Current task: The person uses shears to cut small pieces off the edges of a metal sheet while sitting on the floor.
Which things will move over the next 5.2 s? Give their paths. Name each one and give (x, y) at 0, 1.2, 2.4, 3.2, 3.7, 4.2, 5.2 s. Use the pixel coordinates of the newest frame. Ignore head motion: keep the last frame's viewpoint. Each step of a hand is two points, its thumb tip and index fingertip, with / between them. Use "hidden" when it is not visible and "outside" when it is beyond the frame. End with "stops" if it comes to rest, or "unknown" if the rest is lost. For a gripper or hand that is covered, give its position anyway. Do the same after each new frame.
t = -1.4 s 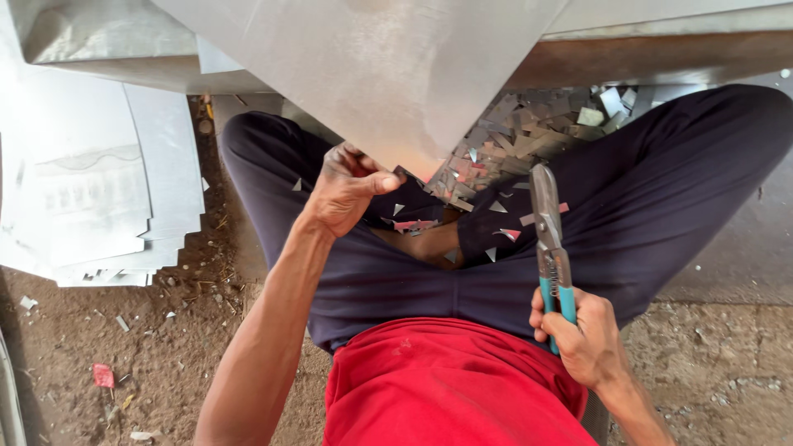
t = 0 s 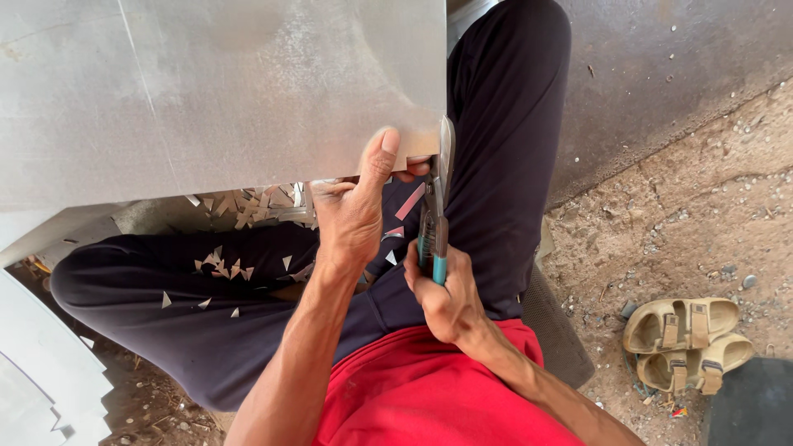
teal-handled metal shears: (437, 211) (482, 220) (345, 228) (398, 229) (406, 220) (391, 214) (321, 209)
silver metal sheet: (223, 93) (257, 28) (275, 83) (213, 168) (222, 173) (233, 172) (153, 131)
left hand: (395, 137)/(411, 136) (193, 188)/(248, 180) (175, 166)/(202, 218) (309, 172)/(323, 153) (319, 171)/(330, 153) (324, 185)/(341, 174) (157, 250)/(127, 215)
right hand: (424, 282)/(413, 271) (479, 285)/(466, 279) (372, 291)/(369, 290) (400, 310)/(374, 263) (406, 296)/(386, 264) (385, 282)/(370, 272) (372, 271)/(353, 240)

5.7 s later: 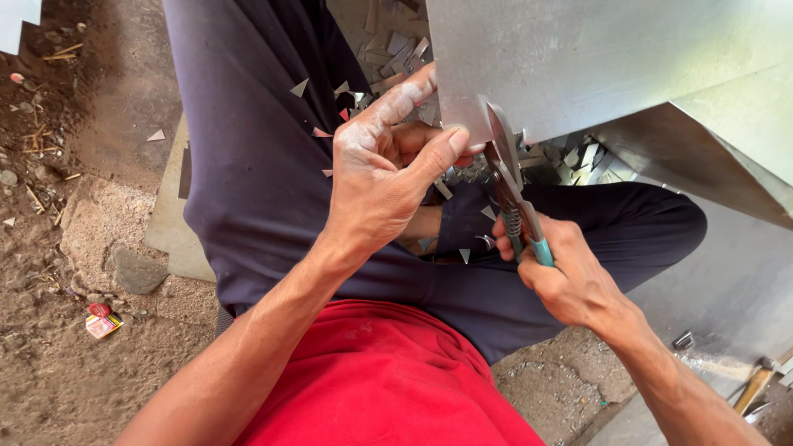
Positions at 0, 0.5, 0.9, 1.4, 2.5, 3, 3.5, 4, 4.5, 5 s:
teal-handled metal shears: (514, 192) (508, 233) (510, 216) (510, 291) (529, 299) (523, 284) (517, 295) (499, 295) (446, 244) (455, 258)
silver metal sheet: (582, 59) (610, 86) (618, 106) (615, 82) (562, 112) (557, 132) (551, 139) (568, 118) (623, 154) (712, 56)
left hand: (457, 134)/(445, 65) (516, 158)/(511, 94) (526, 162)/(517, 99) (506, 158)/(530, 107) (555, 227)/(555, 235) (568, 237)/(562, 239) (573, 237)/(561, 223) (463, 144)/(458, 127) (445, 186)/(417, 157) (537, 84)/(469, 123)
right hand: (532, 264)/(503, 233) (486, 311)/(468, 246) (482, 280)/(472, 267) (488, 357)/(473, 341) (500, 367)/(484, 318) (490, 346)/(481, 316) (486, 355)/(476, 325) (484, 367)/(467, 337) (451, 325)/(430, 282) (442, 326)/(435, 323)

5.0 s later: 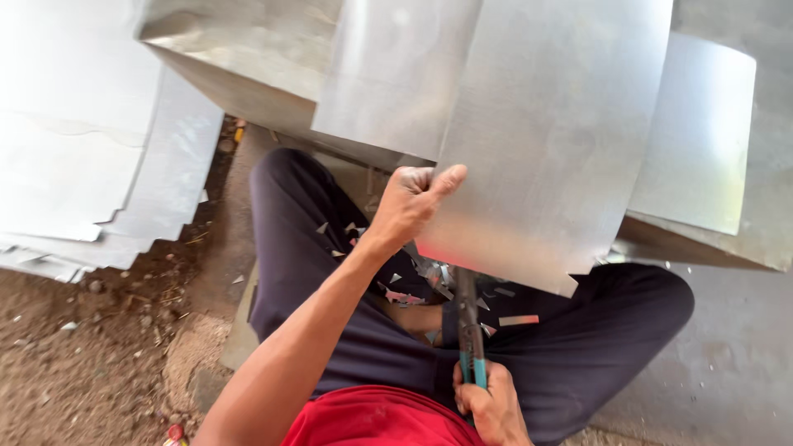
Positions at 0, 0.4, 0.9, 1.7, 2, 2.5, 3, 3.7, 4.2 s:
teal-handled metal shears: (468, 322) (469, 302) (465, 301) (462, 313) (454, 300) (452, 298) (484, 304) (488, 299) (477, 317)
silver metal sheet: (551, 130) (333, 80) (41, 91) (143, 109) hidden hidden hidden hidden hidden
silver metal sheet: (396, 74) (396, 74) (396, 74) (549, 137) (536, 154) (530, 159) (394, 162) (407, 174) (366, 147)
left hand: (455, 169)/(427, 202) (336, 165)/(343, 203) (253, 60)/(239, 104) (411, 224)/(413, 217) (418, 221)/(420, 215) (411, 156)/(396, 201) (456, 217)/(470, 219) (468, 226)/(478, 230) (460, 214)/(450, 209)
right hand: (464, 388)/(459, 388) (472, 367)/(460, 363) (468, 357)/(456, 354) (458, 387)/(442, 359) (444, 363)/(432, 335) (447, 354)/(441, 353) (461, 373)/(453, 322) (458, 342)/(455, 335) (467, 373)/(464, 375)

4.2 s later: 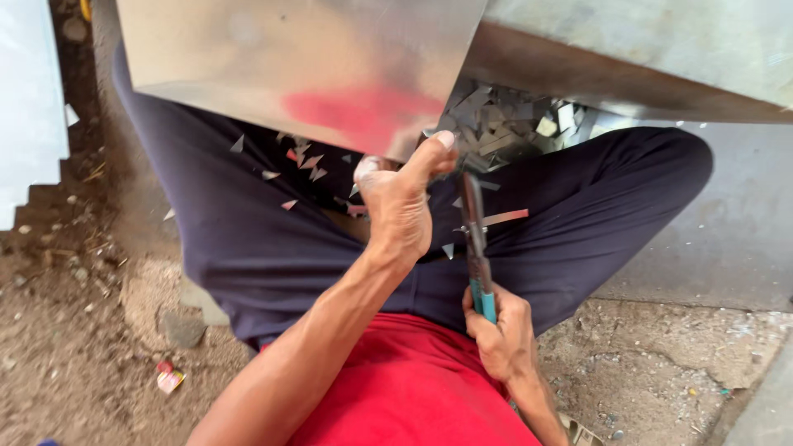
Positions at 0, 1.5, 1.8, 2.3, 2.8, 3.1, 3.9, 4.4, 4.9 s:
teal-handled metal shears: (477, 248) (488, 242) (444, 204) (410, 179) (551, 244) (541, 267) (482, 245) (476, 236) (504, 274)
silver metal sheet: (304, 62) (392, 63) (350, 31) (329, 30) (464, 54) (456, 67) (578, 93) (578, 83) outside
left hand: (445, 137)/(431, 132) (444, 115)/(445, 125) (322, 144)/(279, 88) (297, 159)/(269, 99) (472, 181)/(471, 162) (476, 187)/(469, 182) (435, 181)/(431, 160) (431, 174)/(412, 152) (666, 203)/(631, 171)
right hand: (473, 310)/(471, 311) (481, 319)/(462, 293) (474, 280)/(448, 248) (451, 240)/(428, 224) (569, 319)/(555, 311) (542, 333)/(529, 325) (495, 320)/(474, 289) (497, 298)/(495, 298) (496, 317)/(492, 311)

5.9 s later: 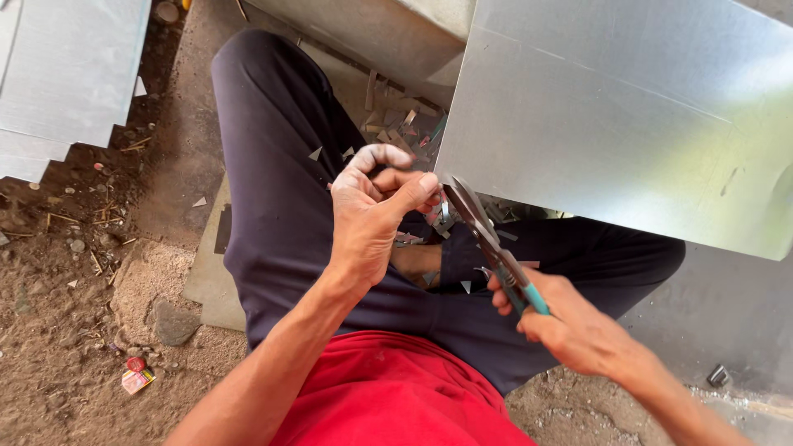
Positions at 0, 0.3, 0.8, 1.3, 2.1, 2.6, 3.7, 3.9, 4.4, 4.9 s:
teal-handled metal shears: (493, 248) (505, 238) (499, 300) (495, 302) (471, 277) (527, 315) (512, 320) (497, 273) (494, 247) (490, 234)
silver metal sheet: (626, 118) (622, 126) (618, 134) (528, 131) (560, 171) (512, 124) (537, 144) (539, 129) (533, 121) (540, 120)
left hand: (429, 177)/(409, 160) (437, 181)/(389, 164) (490, 49)/(457, 98) (472, 186)/(468, 171) (470, 185)/(464, 198) (551, 197)/(525, 215) (502, 171)/(481, 169) (480, 201)/(446, 121) (471, 201)/(445, 114) (477, 212)/(463, 132)
right hand: (530, 328)/(497, 286) (538, 300)/(526, 285) (523, 354)/(521, 356) (500, 369)/(481, 341) (466, 340)/(453, 330) (497, 371)/(479, 333) (510, 386)/(488, 350) (514, 351)/(485, 311) (513, 312)/(485, 276) (503, 290)/(494, 280)

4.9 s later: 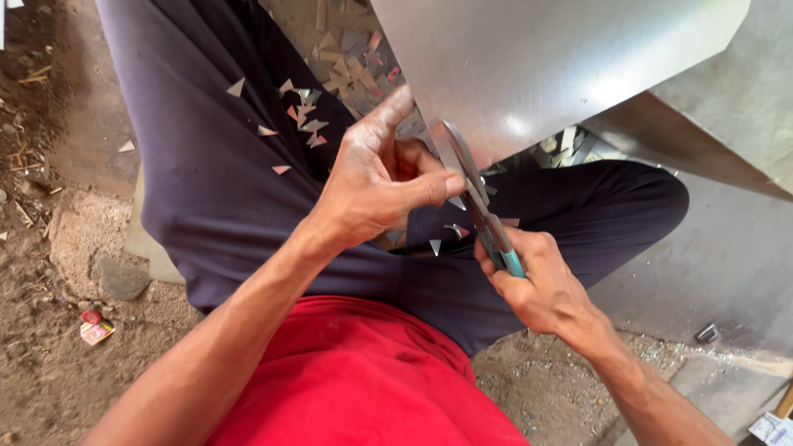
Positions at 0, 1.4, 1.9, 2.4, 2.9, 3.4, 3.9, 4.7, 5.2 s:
teal-handled metal shears: (481, 204) (549, 240) (522, 278) (529, 257) (500, 272) (483, 291) (514, 267) (474, 238) (430, 198)
silver metal sheet: (539, 64) (583, 82) (593, 86) (534, 90) (534, 80) (506, 61) (509, 51) outside outside
left hand: (457, 185)/(443, 83) (614, 200)/(596, 187) (623, 188)/(596, 174) (585, 211)/(571, 203) (585, 230)/(573, 213) (450, 157)/(454, 143) (459, 206)/(451, 181) (431, 178)/(434, 131) outside
right hand: (494, 268)/(484, 256) (493, 293)/(498, 255) (491, 346)/(478, 300) (493, 325)/(485, 280) (475, 341)/(464, 316) (483, 352)/(471, 343) (527, 337)/(511, 294) (506, 310)/(505, 307) (450, 250)/(439, 243)

